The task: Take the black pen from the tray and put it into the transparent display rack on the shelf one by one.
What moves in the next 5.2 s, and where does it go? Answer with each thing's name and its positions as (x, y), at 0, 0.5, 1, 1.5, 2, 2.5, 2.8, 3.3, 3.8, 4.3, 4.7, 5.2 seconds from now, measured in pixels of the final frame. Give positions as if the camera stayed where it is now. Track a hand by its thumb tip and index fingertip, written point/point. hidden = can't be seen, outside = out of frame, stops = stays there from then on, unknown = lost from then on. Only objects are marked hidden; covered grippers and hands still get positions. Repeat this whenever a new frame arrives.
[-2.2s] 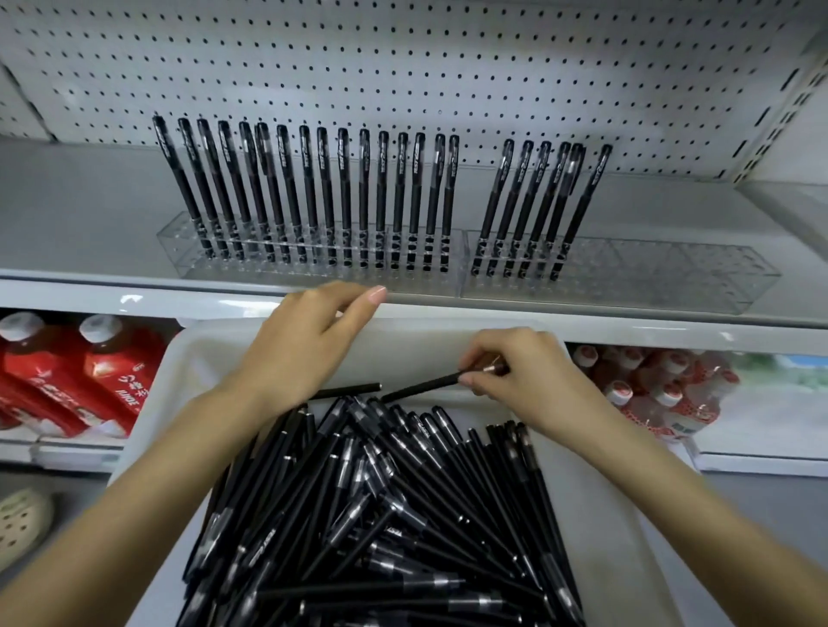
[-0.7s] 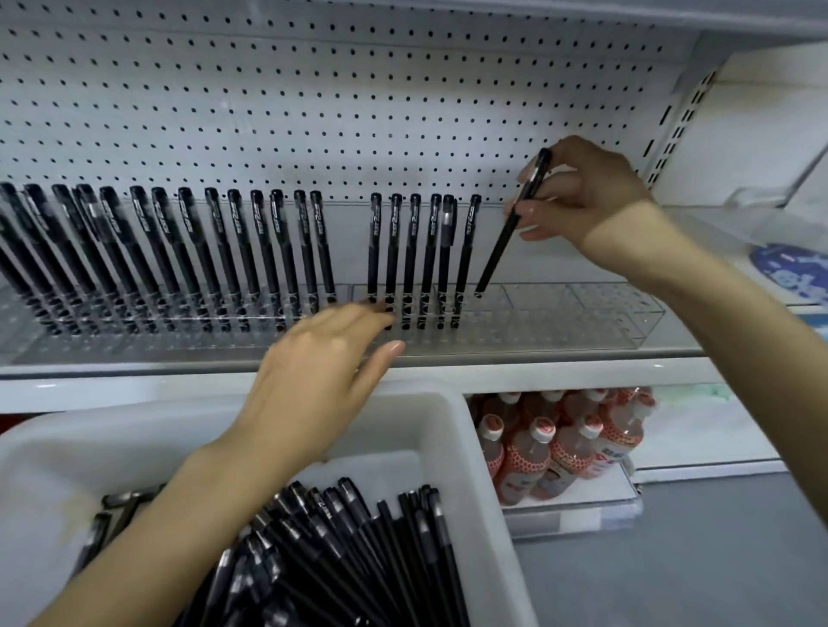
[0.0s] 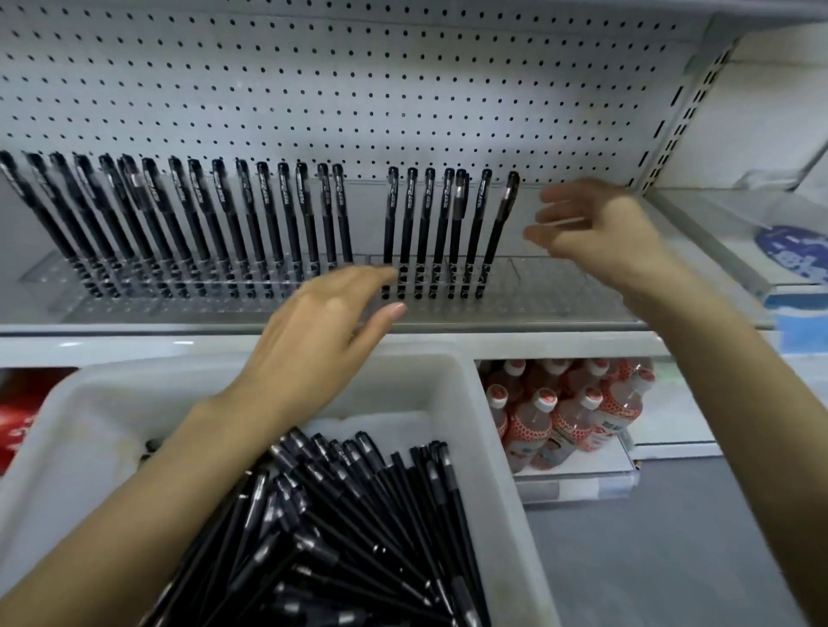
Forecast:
black pen: hidden hidden hidden (334, 483) (364, 447) (591, 199) (563, 200) (519, 223) (514, 235) (519, 224) stops
left hand: (399, 309)/(396, 269) (220, 394)/(223, 355) (197, 395)/(210, 353) (204, 393)/(215, 354) (239, 370)/(251, 333) (491, 302)/(488, 255) (502, 310)/(497, 252) (503, 313)/(496, 258) (495, 313)/(493, 267) (296, 329)/(311, 322) (254, 366)/(267, 355) (253, 371)/(266, 364)
right hand: (520, 234)/(532, 205) (290, 489)/(298, 466) (286, 507)/(287, 479) (294, 465)/(297, 439) (351, 402)/(354, 355) (606, 170)/(636, 151) (571, 178)/(601, 159) (518, 218)/(531, 192) (520, 238)/(530, 216) (357, 420)/(379, 408) (305, 481)/(308, 454) (316, 481)/(308, 466)

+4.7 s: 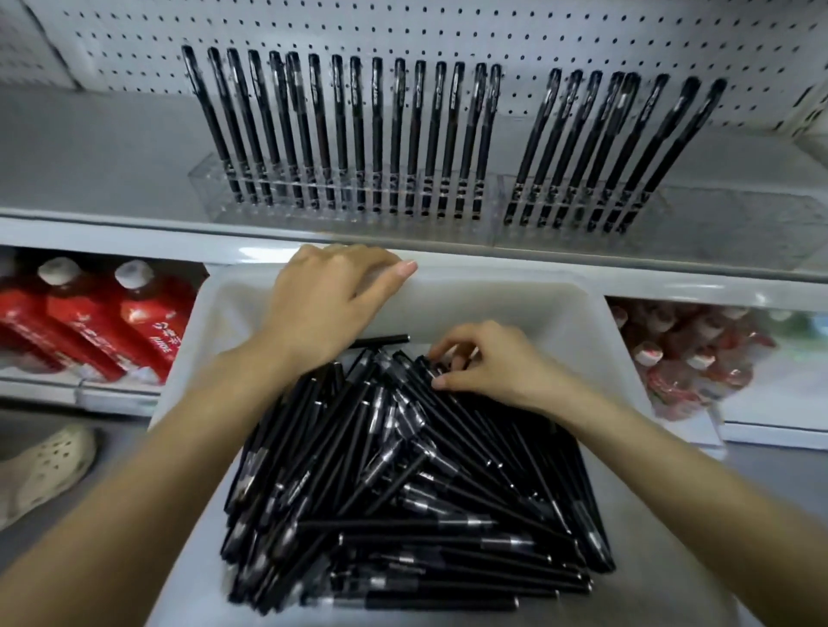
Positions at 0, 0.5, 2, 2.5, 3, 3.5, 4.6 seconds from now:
black pen: hidden (475, 423) (645, 207) outside (724, 129) (700, 145) (702, 145)
left hand: (412, 260)/(405, 261) (411, 264)/(404, 269) (656, 212)/(674, 207) (629, 225)/(593, 200) (619, 245)/(572, 215) (622, 243)/(575, 215) (450, 258)/(438, 264)
right hand: (428, 385)/(428, 364) (436, 387)/(430, 373) (654, 152)/(649, 138) outside (736, 106)/(755, 86) (704, 136)/(712, 121) (485, 344)/(478, 329)

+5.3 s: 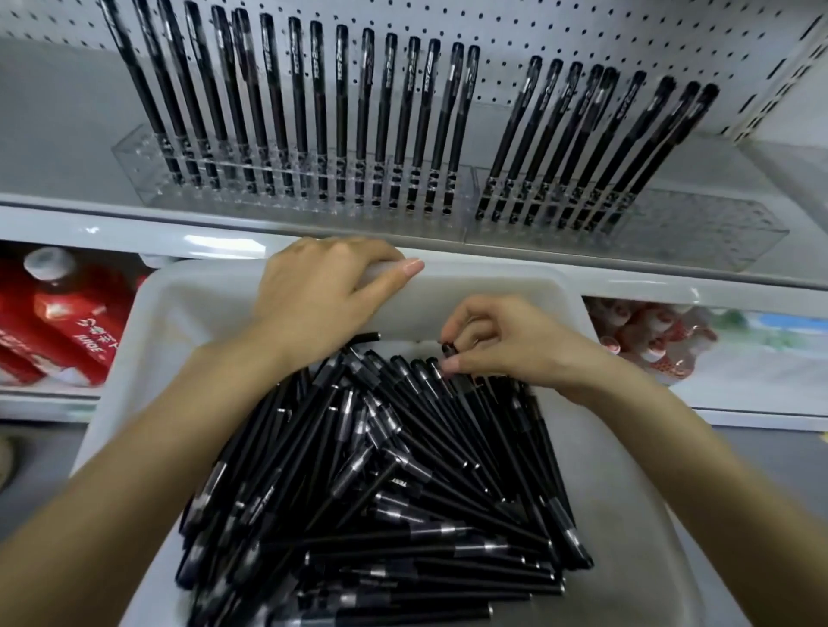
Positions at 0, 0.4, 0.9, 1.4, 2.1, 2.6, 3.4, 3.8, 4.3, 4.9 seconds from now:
black pen: (481, 414) (522, 285) (649, 200) (774, 114) (674, 163) stops
black pen: hidden hidden hidden hidden hidden hidden hidden (638, 495) (714, 420) (753, 196)
left hand: (423, 251)/(414, 254) (529, 274)/(507, 256) (647, 232)/(629, 231) (594, 244)/(547, 214) (620, 254)/(560, 211) (644, 250)/(591, 177) (522, 276)/(485, 261) (688, 298)/(631, 295) (739, 217)/(638, 264) (743, 241)/(740, 221)
right hand: (441, 365)/(442, 341) (552, 206)/(559, 190) (729, 140)/(725, 135) (821, 70)/outside (693, 141)/(702, 120) (720, 161)/(741, 131) (485, 388)/(478, 356) (616, 445)/(625, 428) (708, 376)/(724, 362) outside

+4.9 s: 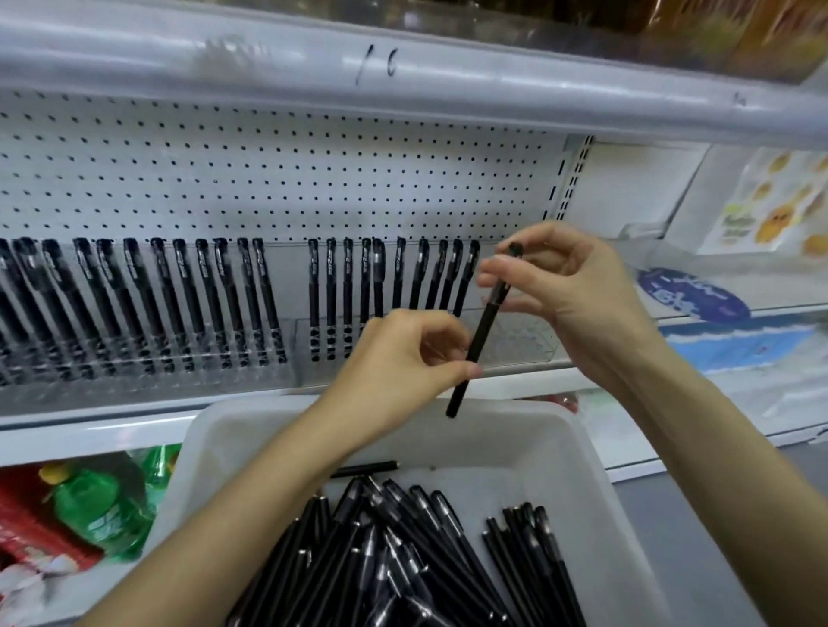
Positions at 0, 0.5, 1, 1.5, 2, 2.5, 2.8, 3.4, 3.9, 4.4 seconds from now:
black pen: (484, 330) (532, 258) (496, 261) (477, 293) stops
black pen: hidden hidden hidden hidden hidden (484, 575) (489, 580) (489, 466) (503, 324) (522, 257)
left hand: (484, 368)/(478, 352) (448, 343)/(442, 313) (446, 356)/(437, 320) (448, 362)/(437, 322) (427, 415)/(416, 394) (426, 419)/(413, 395) (427, 418)/(414, 396) (495, 417)/(471, 400) (507, 344)/(510, 338) (442, 365)/(418, 340)
right hand: (496, 268)/(500, 254) (540, 234)/(551, 224) (498, 245)/(516, 234) (482, 296)/(491, 277) (434, 509)/(431, 487) (446, 535)/(445, 524) (447, 535)/(452, 527) (488, 399)/(492, 387) (526, 285)/(516, 278) (530, 240)/(535, 236)

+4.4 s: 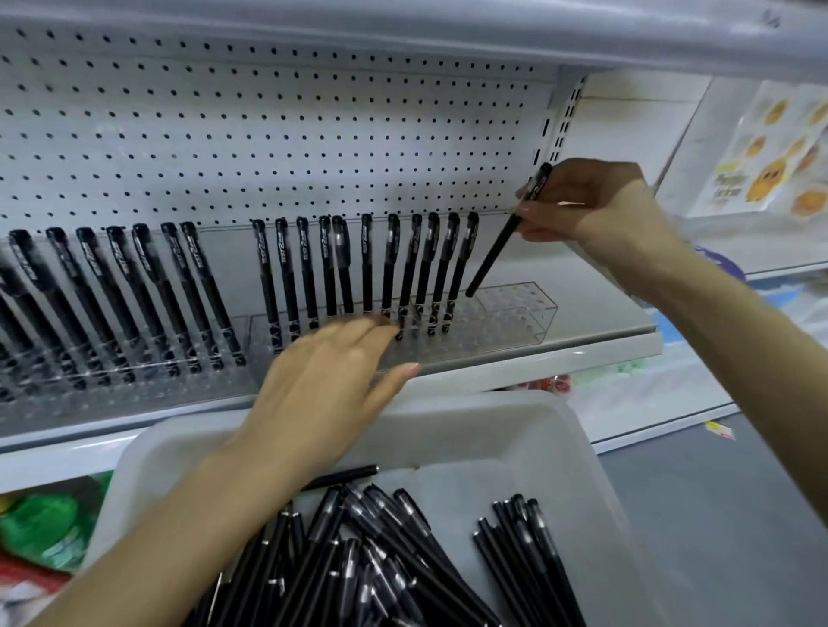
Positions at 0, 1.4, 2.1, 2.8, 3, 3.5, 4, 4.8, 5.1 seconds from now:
black pen: (508, 230) (477, 268) stops
black pen: hidden hidden (407, 567) (473, 352) (498, 316) (558, 218) (533, 217) (490, 266) (490, 267)
left hand: (420, 363)/(394, 332) (397, 378)/(393, 348) (372, 420)/(364, 402) (488, 374)/(486, 397) (490, 371)/(505, 371) (441, 348)/(416, 318) (429, 366)/(399, 339) (430, 365)/(398, 338) (438, 350)/(418, 310)
right hand: (517, 210)/(522, 205) (467, 375)/(460, 357) (359, 528)/(373, 519) (506, 289)/(480, 252) (528, 249)/(503, 221) (569, 187)/(577, 170) (545, 187)/(546, 171) (496, 259)/(491, 235) (526, 270)/(525, 242)

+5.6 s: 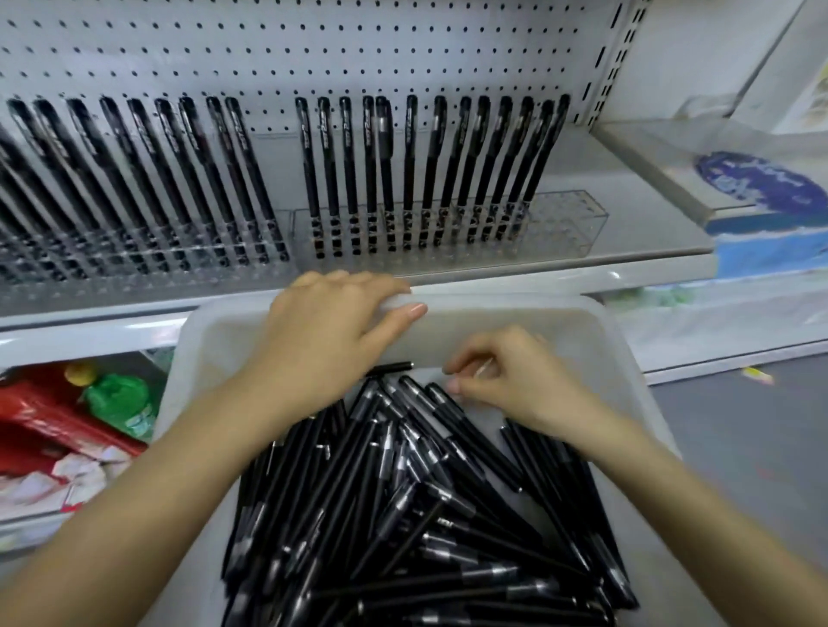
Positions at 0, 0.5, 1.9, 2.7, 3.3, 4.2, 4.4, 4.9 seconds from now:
black pen: (477, 436) (479, 444) (621, 113) (556, 165) stops
black pen: hidden hidden (459, 421) (459, 421) (459, 421) (467, 433) (484, 428) (660, 121)
left hand: (428, 301)/(412, 289) (430, 306)/(418, 292) (485, 224)/(454, 211) (475, 248)/(440, 232) (473, 230)/(451, 210) (409, 272)/(404, 305) (379, 214)/(397, 277) (385, 164)/(390, 255)
right hand: (440, 387)/(443, 379) (434, 423)/(453, 414) (642, 79)/(658, 57) (567, 145)/(574, 123) (588, 154)/(591, 121) (424, 399)/(436, 391) (443, 388)/(457, 374) (694, 82)/(712, 57)

